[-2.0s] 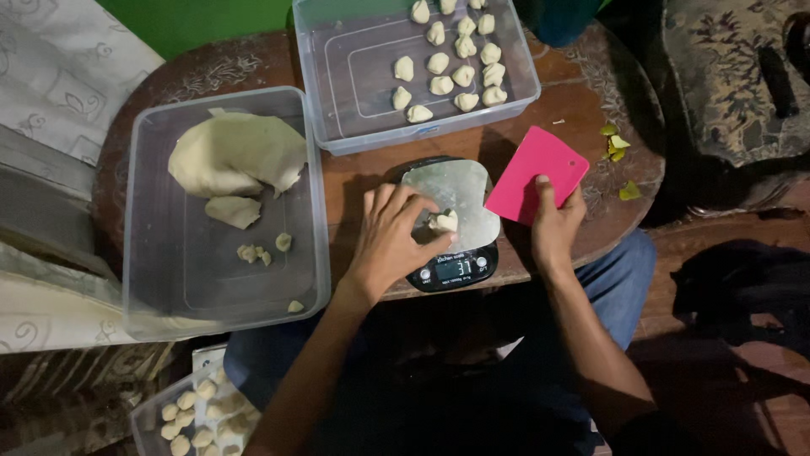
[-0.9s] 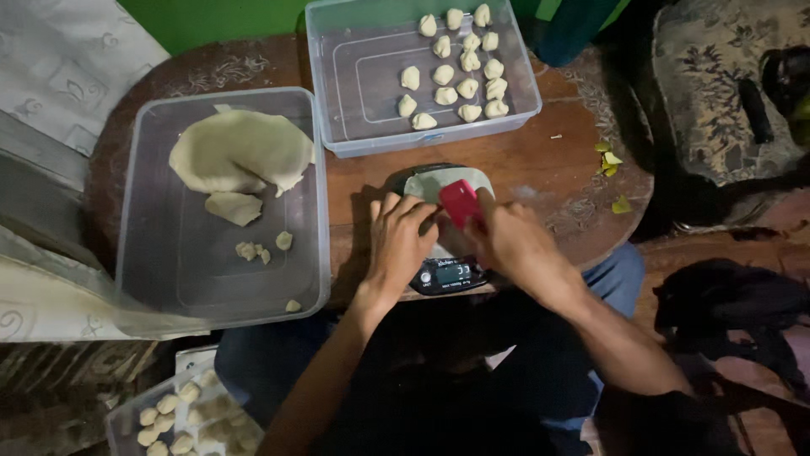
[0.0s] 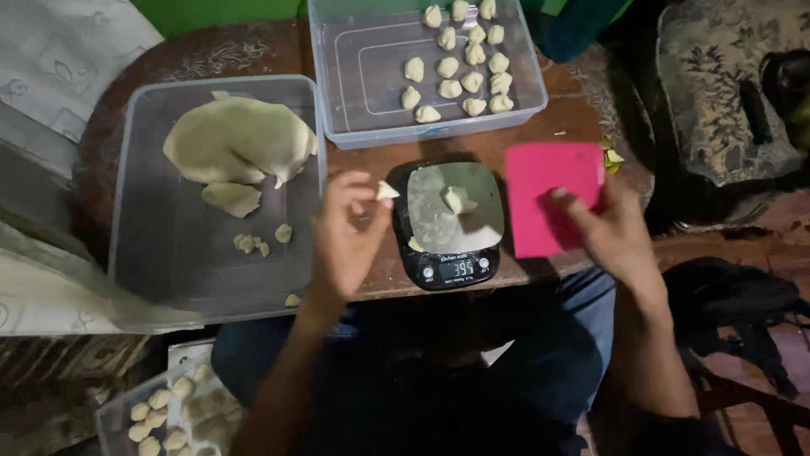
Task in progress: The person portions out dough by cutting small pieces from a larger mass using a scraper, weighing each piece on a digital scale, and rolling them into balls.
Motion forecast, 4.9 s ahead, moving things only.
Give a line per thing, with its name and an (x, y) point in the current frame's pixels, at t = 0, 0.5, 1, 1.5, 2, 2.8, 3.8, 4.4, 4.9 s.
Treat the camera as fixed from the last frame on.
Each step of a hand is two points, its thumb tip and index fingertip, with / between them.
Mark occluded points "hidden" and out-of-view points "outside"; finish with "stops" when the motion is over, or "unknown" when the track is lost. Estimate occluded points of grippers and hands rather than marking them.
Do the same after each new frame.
pink dough scraper: (553, 198) (562, 191) (553, 193) (558, 183) (563, 186) (549, 192) (553, 188) (290, 211) (214, 209)
small dough ball: (458, 200) (458, 200) (458, 200) (458, 200) (468, 180) (415, 38) (410, 46) stops
tiny dough scrap: (386, 191) (322, 202) (317, 191) (311, 182) stops
flat dough chunk: (232, 198) (232, 198) (232, 198) (232, 198) (232, 198) (232, 198) (223, 200) (233, 219) (221, 211)
left hand: (387, 201)/(367, 183) (321, 190)/(321, 197) (295, 196)/(305, 182) (484, 219)/(452, 174) (485, 177)/(481, 172) (432, 26)/(422, 34) (225, 220)/(206, 221) (211, 226)/(197, 220) (214, 227)/(204, 216)
right hand: (548, 198)/(556, 200) (564, 192)/(570, 195) (554, 194)/(560, 191) (559, 187)/(568, 180) (566, 190)/(571, 188) (556, 195)/(562, 190) (559, 191)/(567, 177) (285, 217)/(294, 183) (210, 214)/(212, 185)

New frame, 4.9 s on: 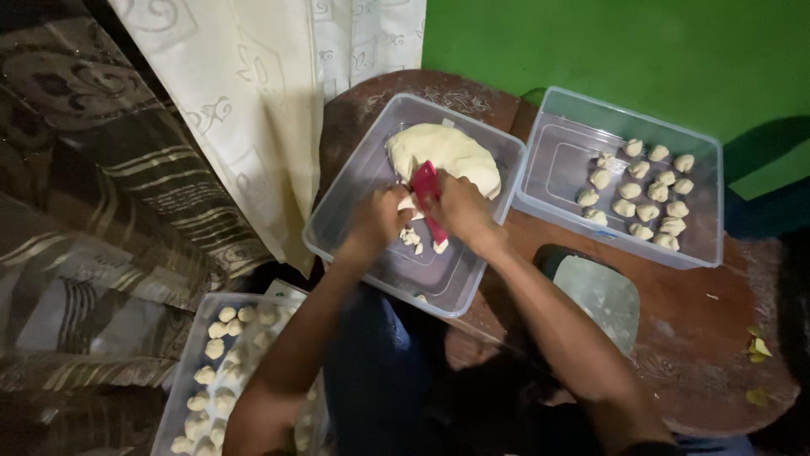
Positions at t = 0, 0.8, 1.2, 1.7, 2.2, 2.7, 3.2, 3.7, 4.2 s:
pink dough scraper: (429, 200) (423, 221) (477, 190) (487, 187) (557, 191) (720, 343) (713, 337) (719, 339) (721, 337)
flat dough chunk: (406, 203) (393, 197) (390, 199) (385, 202) stops
small dough ball: hidden hidden (423, 206) (432, 206) (464, 195) (546, 206) (591, 213) (650, 308) (666, 313)
left hand: (412, 212)/(407, 200) (395, 196)/(391, 192) (420, 210)/(417, 196) (429, 217)/(426, 196) (471, 194)/(472, 188) (536, 199)/(545, 182) (598, 228)/(595, 202) (632, 316)/(680, 298) (667, 333)/(669, 258)
right hand: (428, 202)/(436, 183) (414, 225)/(423, 211) (482, 190)/(488, 186) (482, 188)/(487, 191) (566, 197)/(572, 202) (718, 345)/(730, 349) (713, 342)/(721, 345) (714, 342)/(723, 347) (718, 345)/(728, 350)

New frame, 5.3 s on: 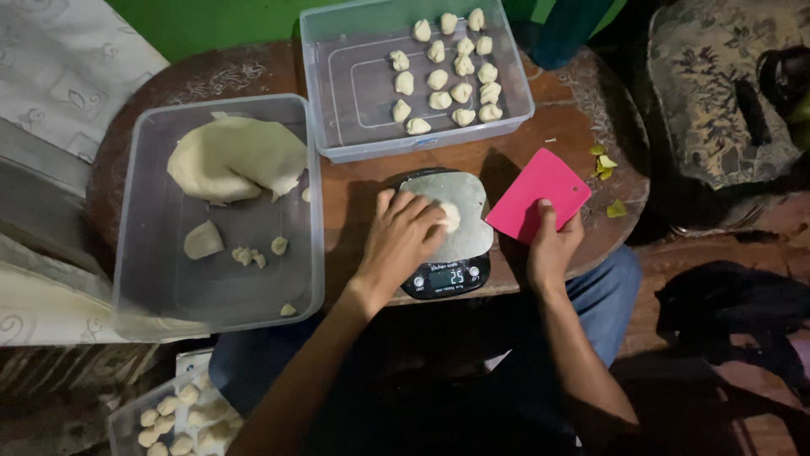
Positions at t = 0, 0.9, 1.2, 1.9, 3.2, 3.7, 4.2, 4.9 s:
pink dough scraper: (538, 196) (452, 217) (438, 214) (486, 232) (515, 214) (499, 208) (483, 221) (467, 236)
tiny dough scrap: hidden hidden hidden (410, 215) (410, 224) (271, 251) hidden hidden
left hand: (442, 228)/(439, 221) (420, 235)/(419, 226) (414, 235)/(414, 231) (409, 224)/(405, 213) (412, 216)/(407, 221) (280, 256)/(272, 248) (443, 234)/(428, 231) (425, 221)/(420, 221)
right hand: (539, 200)/(543, 204) (451, 236)/(468, 211) (451, 229)/(453, 201) (484, 234)/(499, 239) (514, 208)/(519, 209) (505, 206)/(505, 199) (485, 232)/(502, 229) (477, 255)/(495, 243)

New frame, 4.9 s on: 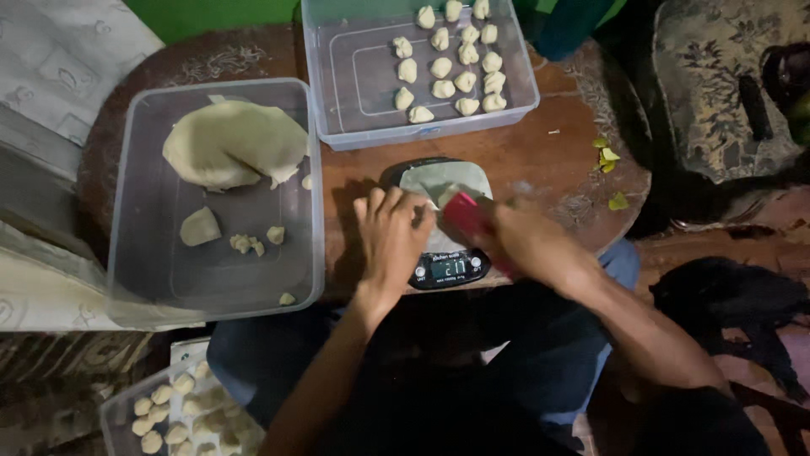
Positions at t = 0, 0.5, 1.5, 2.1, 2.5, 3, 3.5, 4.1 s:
pink dough scraper: (471, 223) (525, 210) (524, 206) (554, 190) (556, 191) (552, 192) (553, 197) (548, 192)
small dough ball: (448, 195) (448, 195) (448, 195) (458, 198) (438, 181) (405, 153) (419, 132) (401, 4)
tiny dough scrap: (430, 205) (387, 205) hidden hidden hidden hidden hidden hidden
left hand: (429, 207)/(423, 206) (395, 211)/(385, 207) (267, 222)/(269, 230) (456, 211)/(471, 178) (447, 190)/(440, 173) (410, 164)/(409, 126) (428, 112)/(426, 130) outside
right hand: (481, 243)/(498, 231) (526, 214)/(530, 215) (523, 204)/(524, 192) (557, 196)/(565, 194) (559, 199)/(567, 195) (555, 199)/(561, 200) (564, 203)/(566, 196) (552, 186)/(561, 177)

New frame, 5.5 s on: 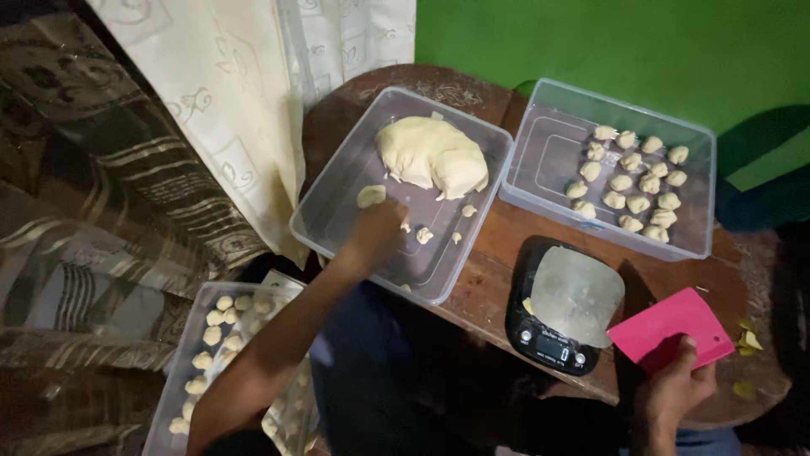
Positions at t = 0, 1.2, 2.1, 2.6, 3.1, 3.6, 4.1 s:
pink dough scraper: (671, 333) (694, 334) (696, 336) (697, 337) (695, 336) (606, 283) (609, 307)
clump of dough scraps: (405, 225) (623, 294) (631, 296) (626, 297) (611, 285) hidden hidden
left hand: (396, 230)/(399, 226) (624, 291)/(629, 285) (608, 288)/(608, 249) (625, 314)/(636, 286) (606, 289)/(610, 286) (572, 295)/(579, 282) (572, 282)/(576, 277)
right hand: (688, 342)/(688, 332) (704, 337)/(700, 345) (712, 342)/(708, 352) (712, 344)/(708, 352) (711, 344)/(708, 351) (599, 310)/(612, 282) (608, 316)/(610, 310)

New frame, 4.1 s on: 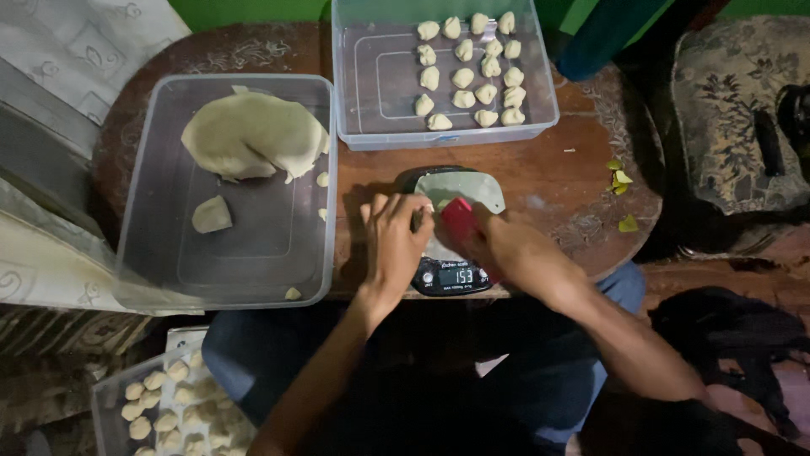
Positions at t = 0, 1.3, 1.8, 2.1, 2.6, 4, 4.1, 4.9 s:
pink dough scraper: (463, 225) (521, 223) (507, 223) (500, 223) (464, 221) (525, 225) (524, 226) (530, 217)
tiny dough scrap: (428, 208) (352, 194) hidden hidden hidden hidden hidden hidden
left hand: (426, 214)/(427, 209) (349, 195)/(352, 178) (301, 208)/(293, 227) (413, 208)/(418, 196) (435, 219)/(434, 205) (408, 199)/(417, 186) (418, 207)/(417, 184) (357, 203)/(366, 195)
right hand: (461, 237)/(470, 226) (525, 218)/(523, 216) (514, 215)/(510, 205) (505, 221)/(505, 220) (464, 226)/(480, 198) (522, 220)/(534, 228) (526, 220)/(535, 229) (534, 211)/(537, 220)

